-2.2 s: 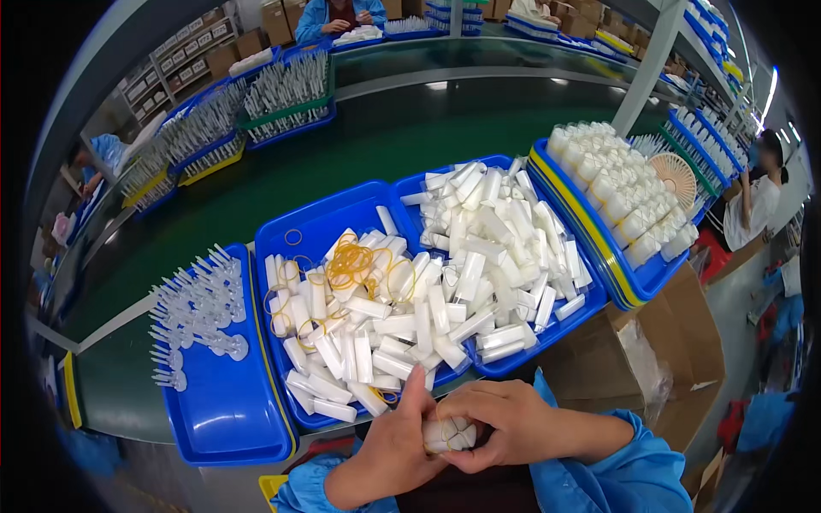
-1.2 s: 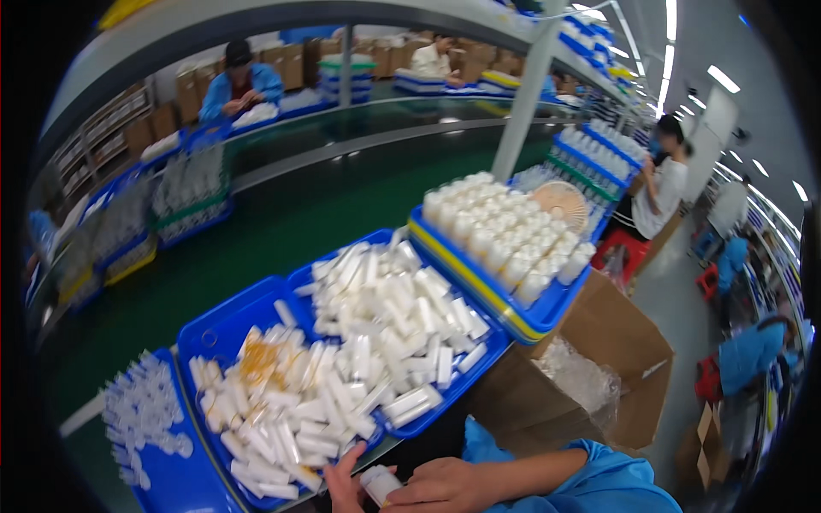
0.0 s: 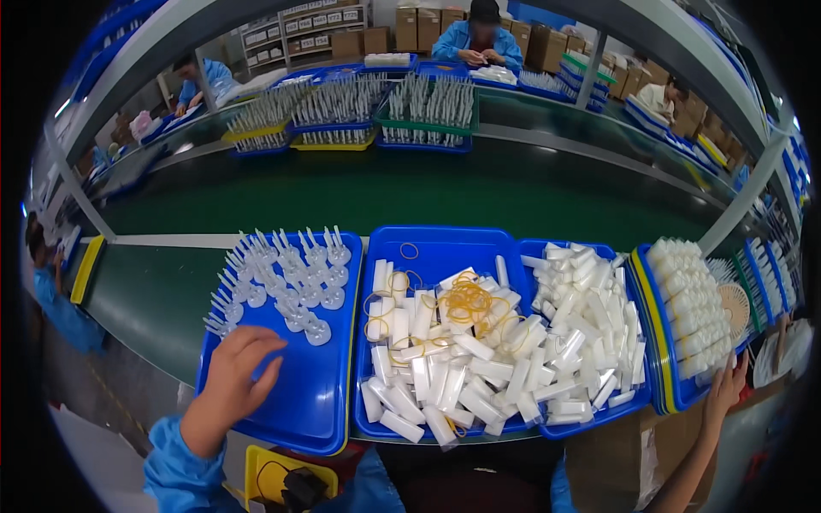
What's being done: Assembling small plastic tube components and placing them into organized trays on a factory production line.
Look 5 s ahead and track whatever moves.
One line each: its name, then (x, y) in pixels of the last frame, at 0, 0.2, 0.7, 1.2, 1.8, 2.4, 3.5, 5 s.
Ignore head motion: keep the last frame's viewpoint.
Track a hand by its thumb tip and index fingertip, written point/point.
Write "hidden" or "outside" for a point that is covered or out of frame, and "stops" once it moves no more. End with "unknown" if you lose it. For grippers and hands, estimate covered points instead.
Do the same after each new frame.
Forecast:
clear pronged plastic base: hidden (292, 314) (285, 291) (290, 390) (449, 458) (451, 438) (436, 477) (439, 454)
white plastic tube: (502, 271) (502, 271) (500, 271) (496, 252) (515, 393) (513, 408) (463, 470) (465, 433)
left hand: (274, 365)/(278, 349) (268, 327)/(273, 306) (276, 300)/(272, 294) (296, 406)/(270, 387) (440, 469)/(432, 447) (435, 452)/(432, 431) (432, 482)/(424, 468) (443, 464)/(442, 464)
right hand: (724, 370)/(737, 353) (716, 338)/(736, 308) (499, 260)/(500, 251) (486, 263)/(483, 220) (512, 390)/(507, 345) (504, 410)/(515, 391) (455, 475)/(452, 450) (468, 361)/(444, 340)

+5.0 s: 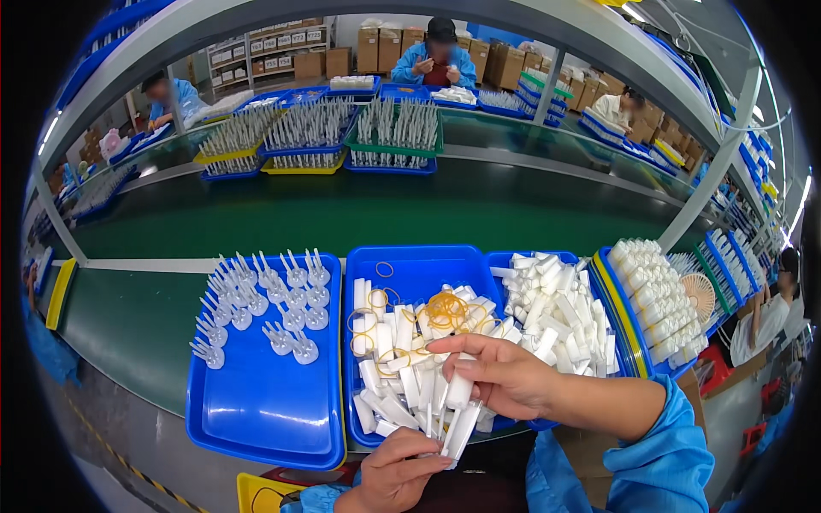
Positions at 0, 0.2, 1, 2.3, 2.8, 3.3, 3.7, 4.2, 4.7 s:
clear pronged plastic base: (439, 455) (439, 455) (447, 464) (449, 457) (445, 456) (449, 486) (408, 457) (438, 464) (438, 467)
white plastic tube: (462, 431) (461, 431) (465, 455) (470, 431) (464, 436) (461, 436) stops
white plastic tube: (460, 383) (465, 378) (483, 415) (448, 428) (445, 431) hidden hidden hidden hidden
white plastic tube: hidden hidden hidden (481, 371) (472, 393) (469, 465) (418, 423) hidden hidden
white plastic tube: hidden hidden hidden hidden hidden hidden (446, 344) (447, 376) (458, 390)
left hand: (445, 463)/(445, 462) (443, 462)/(443, 461) (445, 470)/(445, 468) (454, 467)/(454, 464) (451, 468)/(454, 465) (456, 487)/(441, 474) (419, 461)/(401, 453) (450, 473)/(445, 460) (451, 473)/(448, 466)
right hand: (457, 364)/(432, 349) (465, 358)/(437, 345) (477, 412)/(475, 403) (478, 375)/(459, 350) (475, 399)/(467, 380) (469, 472)/(461, 454) (459, 359)/(446, 330) (443, 378)/(422, 319) (463, 387)/(435, 345)

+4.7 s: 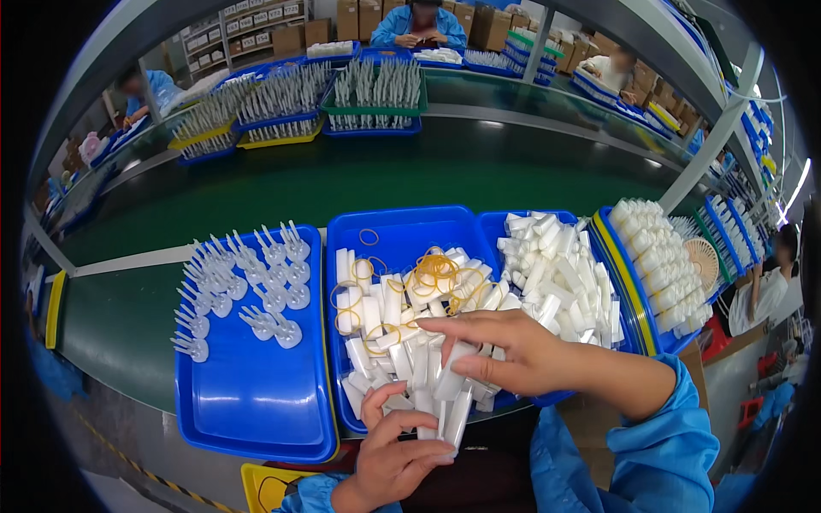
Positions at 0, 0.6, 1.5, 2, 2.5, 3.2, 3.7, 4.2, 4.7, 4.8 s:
clear pronged plastic base: (437, 453) (449, 462) (419, 466) (408, 454) (384, 437) (441, 445) (469, 440) (408, 440) (483, 444) (490, 452)
white plastic tube: (457, 421) (476, 438) hidden hidden hidden hidden hidden hidden hidden hidden
white plastic tube: (454, 371) (478, 397) hidden hidden hidden hidden hidden hidden hidden hidden
yellow rubber band: hidden hidden hidden hidden (446, 401) (464, 491) (443, 440) (474, 459) (455, 437) (518, 424)
left hand: (451, 459)/(447, 452) (464, 472)/(464, 469) (460, 494)/(464, 450) (450, 459)/(433, 444) (428, 448)/(406, 426) (463, 457)/(402, 365) (464, 435)/(400, 387) (456, 440)/(343, 366) (473, 441)/(460, 418) (479, 451)/(475, 425)
right hand: (459, 368)/(425, 320) (479, 389)/(449, 348) (420, 380)/(398, 358) (391, 284)/(399, 278) (453, 392)/(460, 382) outside (444, 457)/(453, 411) (555, 472)/(527, 459) (474, 464)/(472, 424) (482, 471)/(488, 441)

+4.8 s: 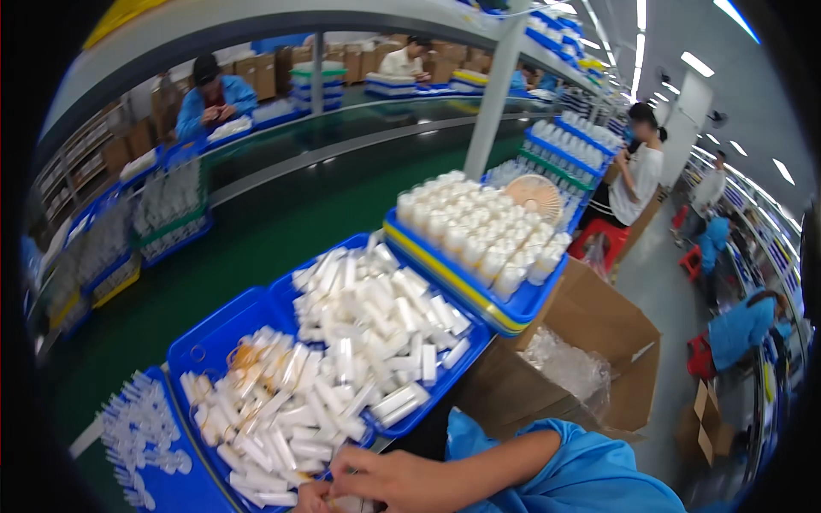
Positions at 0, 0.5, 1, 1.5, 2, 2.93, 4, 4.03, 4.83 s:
clear pronged plastic base: (349, 505) (553, 277) (559, 263) (542, 275) (504, 302) stops
clear pronged plastic base: (141, 498) (141, 498) (141, 498) (131, 490) outside outside outside outside outside
white plastic tube: hidden hidden hidden hidden hidden (325, 449) outside outside (317, 499)
yellow rubber band: (367, 471) (560, 277) hidden hidden hidden hidden hidden hidden hidden
left hand: (368, 498)/(333, 484) outside outside/(167, 495) (142, 492)/(134, 481) outside outside outside outside outside
right hand: outside/(342, 497) (559, 288)/(576, 264) (558, 265)/(559, 249) (431, 346)/(411, 317) (285, 444)/(275, 443) (316, 437)/(300, 423) outside outside (293, 465)/(266, 469)

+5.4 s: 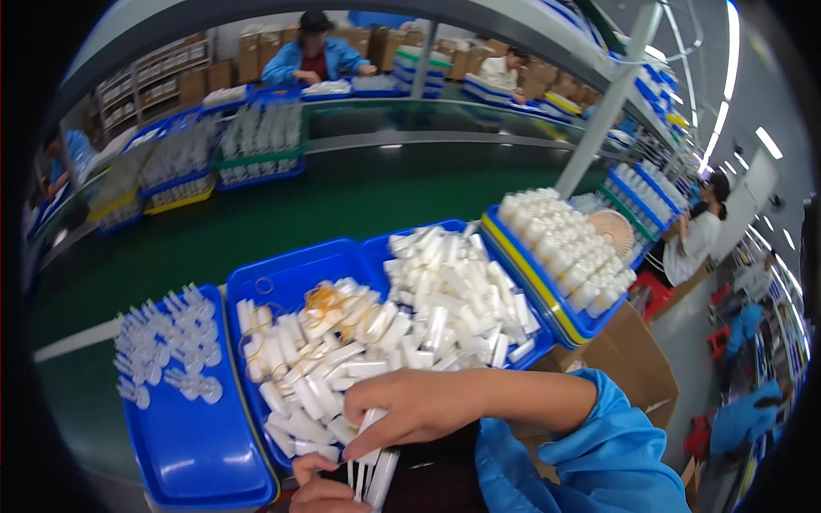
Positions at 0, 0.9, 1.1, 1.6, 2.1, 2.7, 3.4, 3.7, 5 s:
clear pronged plastic base: (362, 500) outside (334, 508) (337, 496) (376, 495) (388, 493) (391, 511) (333, 487) (376, 488)
white plastic tube: (382, 478) (351, 471) (343, 469) (337, 461) (387, 463) (401, 460) hidden hidden hidden
white plastic tube: (371, 436) outside (327, 475) (326, 460) (370, 460) hidden hidden hidden hidden
white plastic tube: hidden hidden hidden (325, 391) (378, 382) (377, 413) (387, 483) (325, 454) hidden
left hand: outside/(364, 512) outside (344, 505)/(328, 501) (355, 504)/(339, 495) (392, 506)/(380, 500) (398, 500)/(390, 494) (396, 505)/(373, 501) (345, 490)/(322, 485) (385, 493)/(381, 488)
right hand: (389, 448)/(358, 458) outside (353, 447)/(305, 429) (334, 382)/(315, 371) (363, 387)/(350, 345) (377, 410)/(339, 368) (393, 490)/(346, 457) (347, 408)/(323, 398) (341, 403)/(315, 382)

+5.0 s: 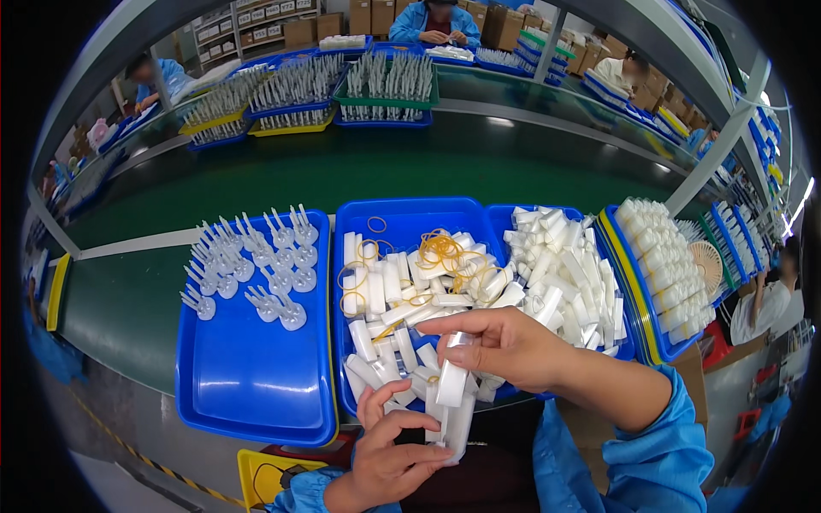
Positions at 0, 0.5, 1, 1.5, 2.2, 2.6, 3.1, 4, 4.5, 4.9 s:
clear pronged plastic base: (441, 454) (449, 462) (450, 471) (421, 457) (379, 439) (434, 467) (435, 452) (480, 410) (472, 413) (520, 413)
white plastic tube: (454, 372) (463, 405) (460, 448) hidden hidden hidden hidden hidden hidden hidden
yellow rubber band: hidden hidden hidden hidden (445, 397) (498, 419) (491, 433) (501, 415) (489, 426) (550, 400)
left hand: (446, 462)/(448, 456) (451, 467)/(453, 465) (460, 485)/(377, 408) (458, 480)/(452, 451) (426, 464)/(404, 433) (456, 470)/(439, 398) (472, 447)/(382, 368) (500, 458)/(454, 379) (517, 466)/(415, 397) outside/(418, 431)
right hand: (448, 358)/(422, 331) (463, 395)/(436, 362) (460, 456)/(430, 427) (398, 359)/(382, 338) (459, 414)/(459, 411) (600, 419)/(539, 440) (533, 439)/(502, 396) (499, 447)/(524, 406) (480, 461)/(509, 434) (569, 407)/(550, 374)

